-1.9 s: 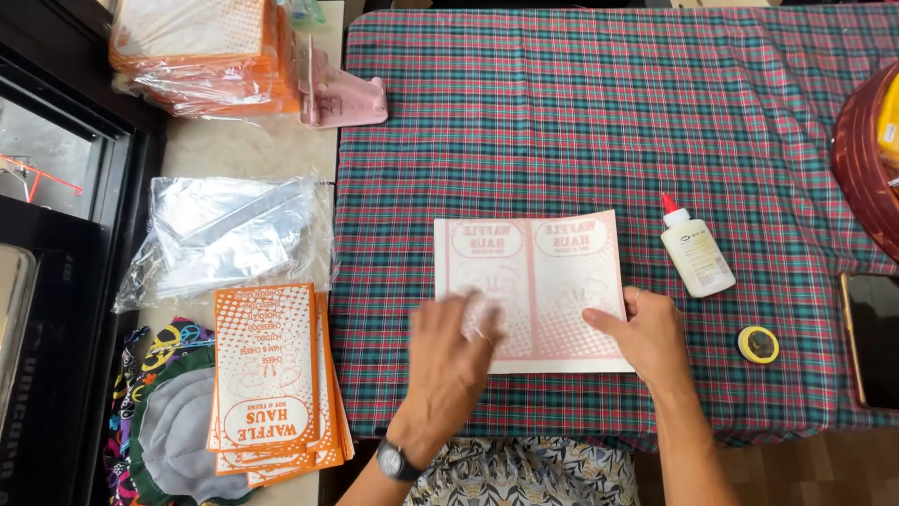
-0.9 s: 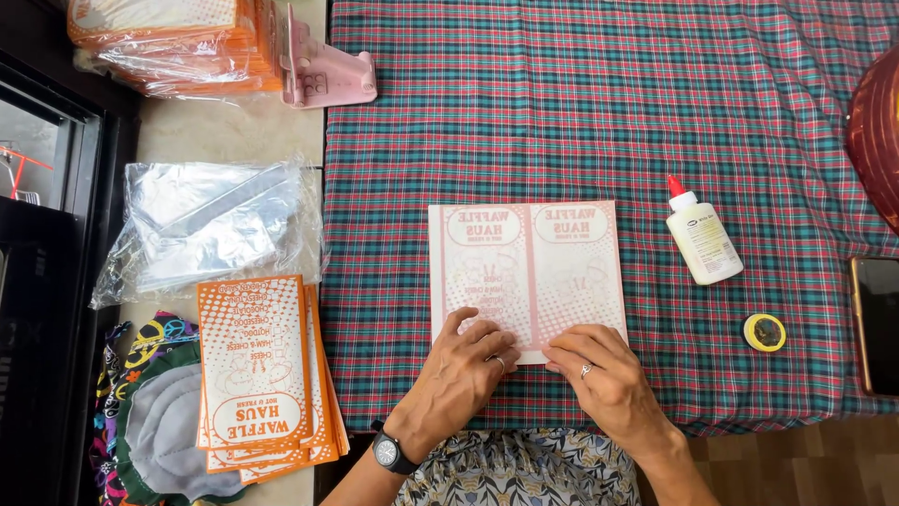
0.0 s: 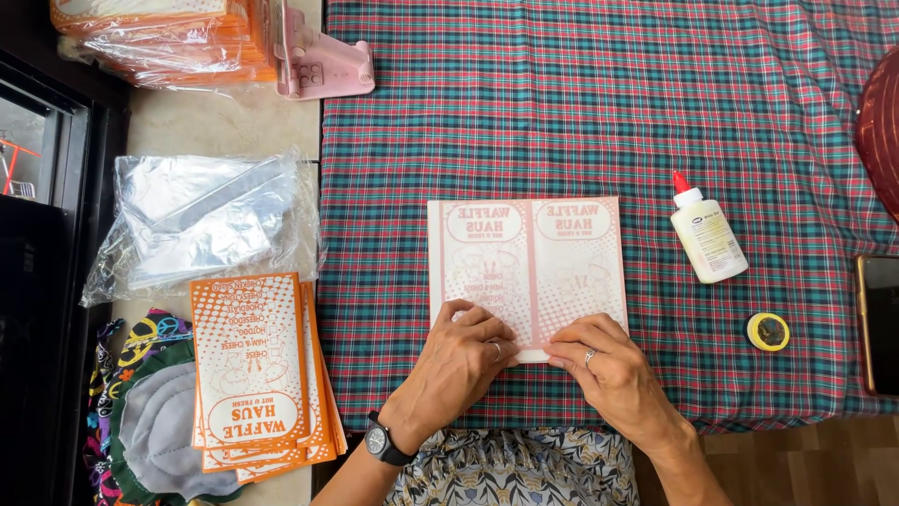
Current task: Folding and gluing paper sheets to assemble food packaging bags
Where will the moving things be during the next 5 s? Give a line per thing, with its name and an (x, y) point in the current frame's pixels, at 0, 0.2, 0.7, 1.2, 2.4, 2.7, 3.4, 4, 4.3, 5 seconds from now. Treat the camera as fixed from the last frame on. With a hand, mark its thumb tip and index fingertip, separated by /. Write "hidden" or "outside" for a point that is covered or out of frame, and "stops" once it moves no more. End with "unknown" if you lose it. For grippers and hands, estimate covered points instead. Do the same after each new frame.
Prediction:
left hand: (522, 355)/(517, 354) (519, 343)/(512, 351) (522, 364)/(510, 351) (517, 345)/(508, 352) (454, 364)/(444, 335) (455, 363)/(441, 346) (448, 339)/(439, 339) (449, 336)/(439, 334) (448, 336)/(437, 338) (442, 337)/(477, 339)
right hand: (549, 361)/(542, 346) (549, 353)/(544, 345) (537, 346)/(542, 346) (532, 353)/(537, 346) (531, 353)/(535, 344) (533, 351)/(536, 346) (536, 345)/(541, 339) stops

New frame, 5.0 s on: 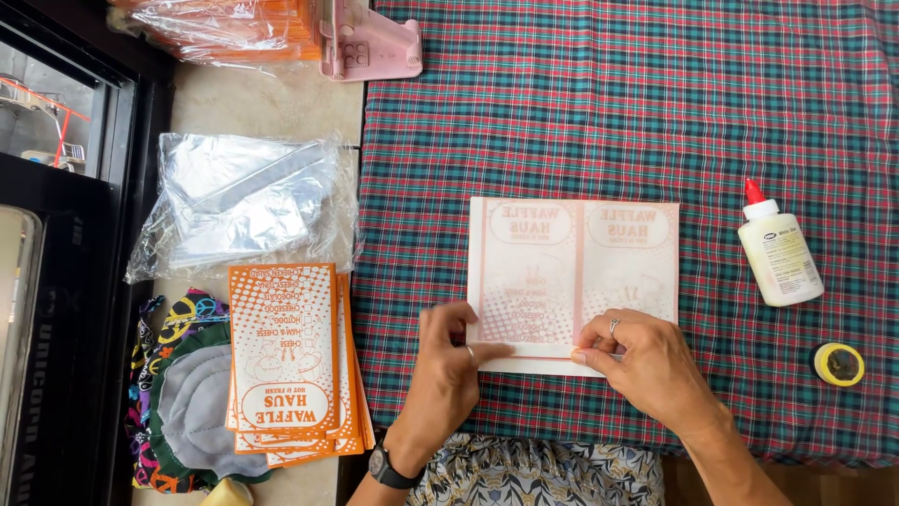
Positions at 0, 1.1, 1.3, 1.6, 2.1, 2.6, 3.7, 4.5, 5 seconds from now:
Waffle Haus printed paper bag sheet: (577, 278) (607, 303) (600, 294) (587, 287) (582, 280) (579, 278) (577, 281) (572, 284) (566, 281)
small round yellow lid with dark center: (839, 364) (839, 364) (839, 364) (839, 364) (839, 364) (839, 364) (604, 369) (545, 363) (522, 355)
left hand: (479, 343)/(516, 349) (577, 423)/(567, 354) (578, 424)/(562, 361) (580, 436)/(572, 352) (585, 445)/(583, 349) (581, 435)/(580, 349) (578, 433)/(579, 349) (574, 437)/(525, 339) (557, 415)/(537, 349)
right hand: (575, 357)/(579, 350) (603, 359)/(604, 343) (599, 359)/(606, 346) (611, 361)/(631, 357) (635, 362)/(643, 351) (673, 360)/(675, 342) (580, 378)/(592, 354) (531, 372)/(538, 342) (527, 373)/(555, 328)

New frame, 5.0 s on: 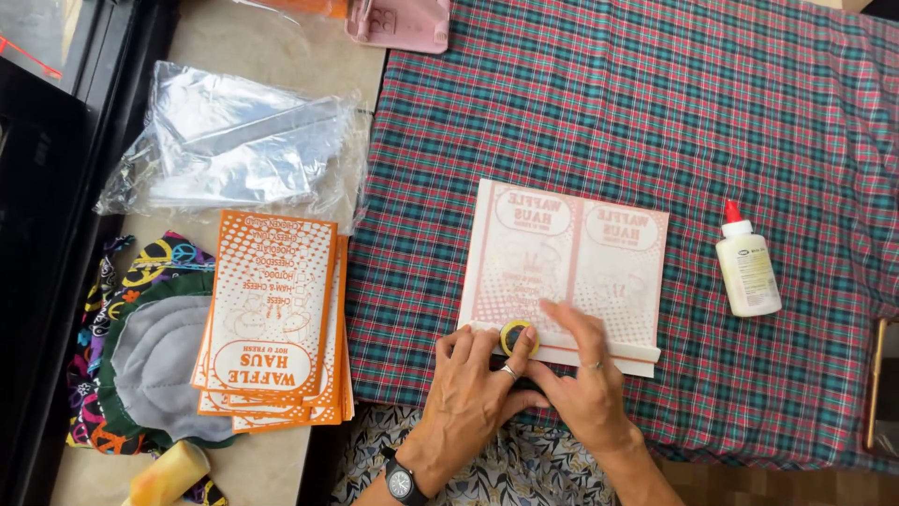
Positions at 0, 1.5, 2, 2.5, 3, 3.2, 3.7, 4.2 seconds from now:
Waffle Haus printed paper bag sheet: (570, 268) (575, 276) (579, 280) (578, 281) (556, 281) (557, 264) stops
small round yellow lid with dark center: (518, 337) hidden (422, 315) stops
left hand: (547, 398)/(535, 331) (473, 336)/(470, 307) (482, 342)/(480, 329) (484, 329)/(483, 323) (511, 366)/(524, 351) (546, 354)/(552, 339) (539, 353)/(559, 347) (598, 348)/(584, 355)
right hand: (521, 355)/(558, 310) (555, 365)/(558, 350) (555, 365)/(558, 351) (526, 335)/(526, 332) (601, 352)/(602, 350) (619, 352)/(618, 340) (620, 374)/(618, 362) (622, 371)/(632, 343)

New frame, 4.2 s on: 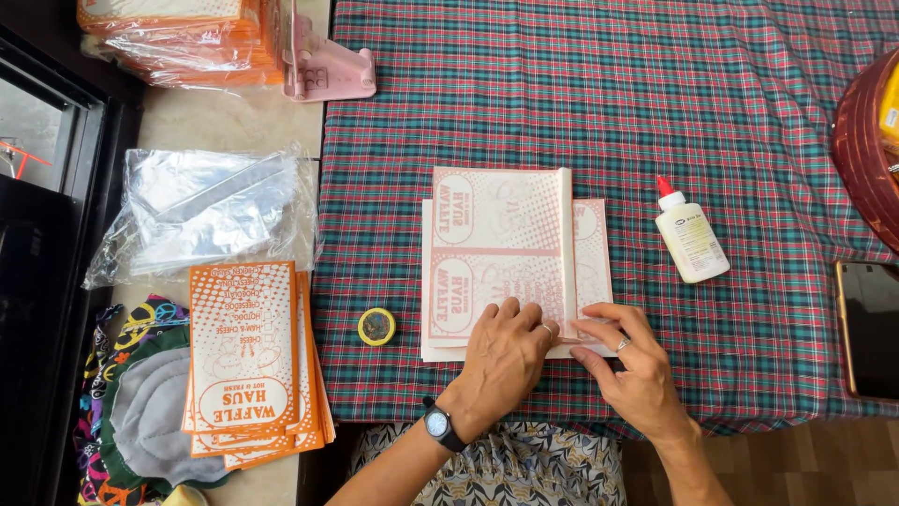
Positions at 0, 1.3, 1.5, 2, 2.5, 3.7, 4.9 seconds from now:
left hand: (549, 331)/(540, 341) (553, 327)/(539, 325) (551, 327)/(541, 318) (537, 342)/(532, 321) (457, 329)/(441, 331) (454, 332)/(436, 341) (433, 330)/(426, 333)
right hand: (574, 349)/(577, 320) (572, 331)/(582, 335) (589, 339)/(599, 331) (585, 362)/(576, 352) (542, 378)/(537, 341) (545, 374)/(532, 337) (542, 370)/(530, 335)

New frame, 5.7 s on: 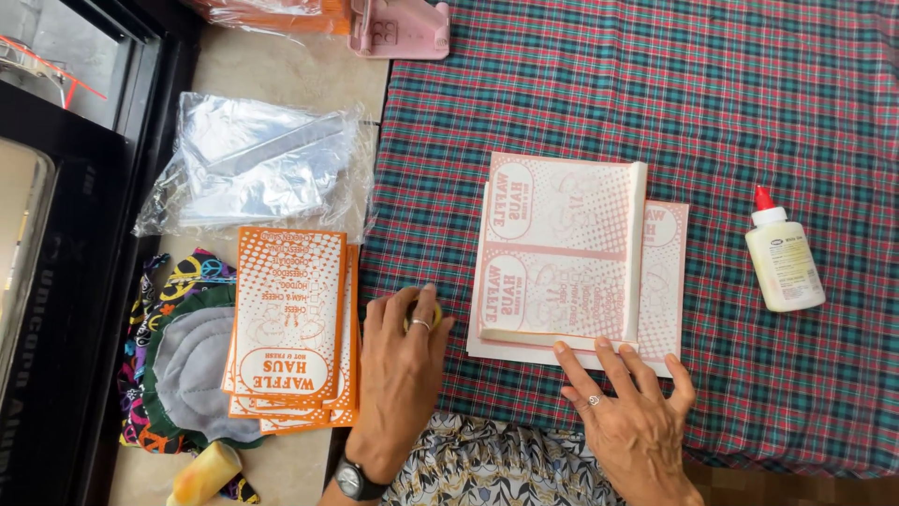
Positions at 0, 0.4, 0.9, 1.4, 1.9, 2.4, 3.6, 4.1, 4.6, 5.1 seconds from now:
Waffle Haus printed paper bag sheet: (560, 253) (561, 253) (562, 254) (562, 254) (564, 259) (560, 254) (568, 254) (568, 256) (547, 272) (546, 274)
small round yellow lid with dark center: (424, 312) (432, 321) (442, 331) (510, 326) (442, 332) (439, 332) (593, 358) (639, 368) (625, 315) (676, 192)
left hand: (449, 317)/(433, 285) (481, 353)/(495, 322) (465, 339)/(462, 312) (530, 351)/(529, 329) (439, 342)/(465, 323) (459, 333)/(461, 314) (570, 376)/(553, 336) (564, 376)/(555, 340) (593, 401)/(598, 372) (578, 386)/(596, 374)
right hand: (567, 388)/(562, 348) (580, 389)/(567, 350) (634, 389)/(620, 344) (650, 398)/(624, 348) (651, 401)/(626, 348) (651, 391)/(625, 346) (574, 369)/(588, 349) (615, 372)/(639, 351) (594, 319)/(616, 295) (646, 194)/(664, 188)

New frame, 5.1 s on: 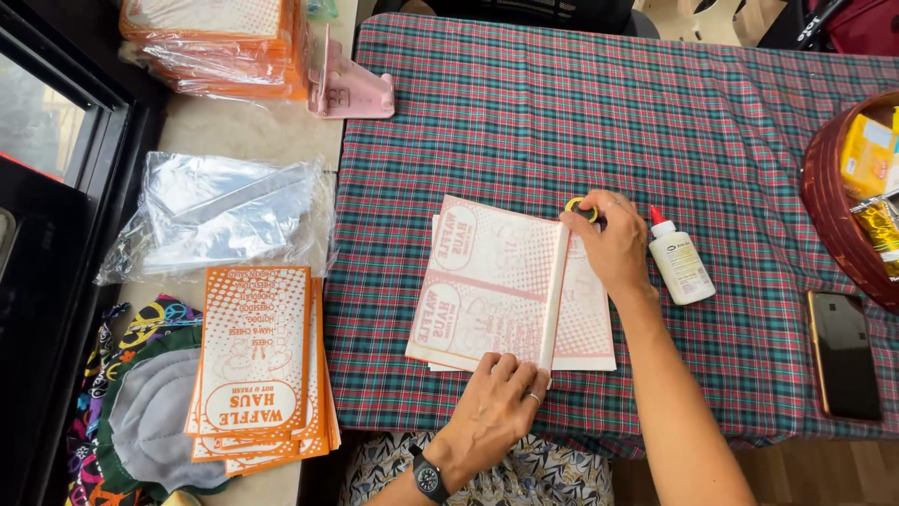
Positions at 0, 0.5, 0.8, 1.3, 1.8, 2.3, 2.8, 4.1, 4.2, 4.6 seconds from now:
Waffle Haus printed paper bag sheet: (490, 290) (491, 331) (482, 359) (480, 370) (484, 377) (492, 379) (495, 384) (509, 290) stops
left hand: (528, 385)/(542, 373) (552, 402)/(550, 392) (507, 330)/(520, 291) (514, 328)/(522, 308) (501, 325)/(511, 322) (495, 315)/(499, 313) (503, 339)/(505, 331) (480, 363)/(487, 353) (479, 368)/(488, 355) (485, 362)/(485, 348)
right hand: (564, 217)/(578, 212) (563, 305)/(559, 298) (549, 354)/(538, 334) (540, 371)/(527, 346) (553, 375)/(543, 338) (570, 390)/(564, 383) (570, 401)/(573, 396) (538, 365)/(535, 354) (540, 362)/(534, 350) (537, 359)/(528, 347)

